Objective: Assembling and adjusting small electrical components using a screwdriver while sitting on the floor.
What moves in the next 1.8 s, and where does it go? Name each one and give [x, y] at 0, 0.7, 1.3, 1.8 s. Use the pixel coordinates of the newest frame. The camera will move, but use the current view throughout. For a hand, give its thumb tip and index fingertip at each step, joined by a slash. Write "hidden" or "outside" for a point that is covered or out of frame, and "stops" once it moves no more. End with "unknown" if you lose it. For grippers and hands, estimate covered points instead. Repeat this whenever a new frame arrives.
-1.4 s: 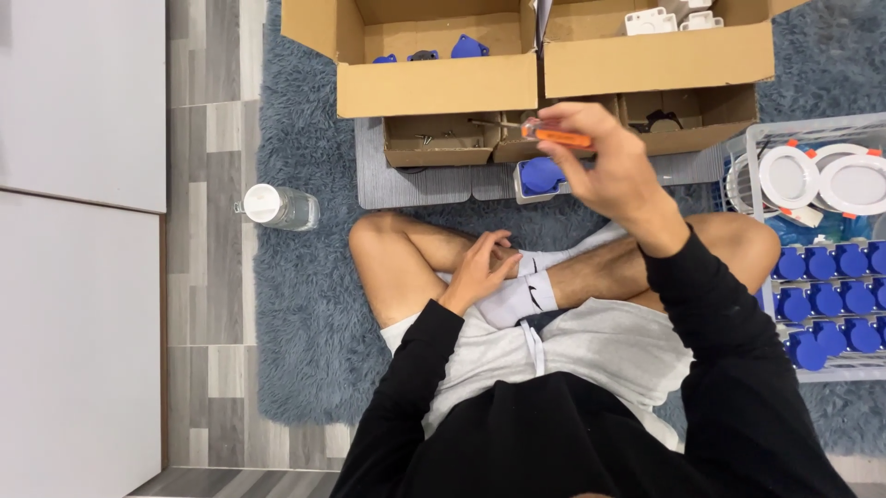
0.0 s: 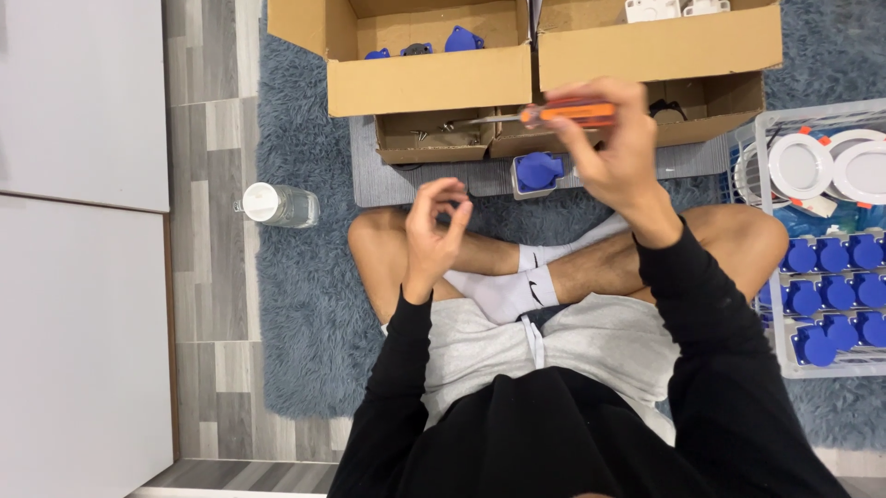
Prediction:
orange-handled screwdriver: [540, 116] [606, 158] [632, 154] [645, 159]
small metal screw: hidden [462, 160] [486, 149] [488, 155]
left hand: [469, 207]/[457, 180] [463, 172]/[464, 150] [448, 134]/[451, 116] [486, 166]/[494, 148]
right hand: [554, 117]/[581, 86] [649, 155]/[688, 139] [684, 156]/[720, 142] [697, 160]/[731, 144]

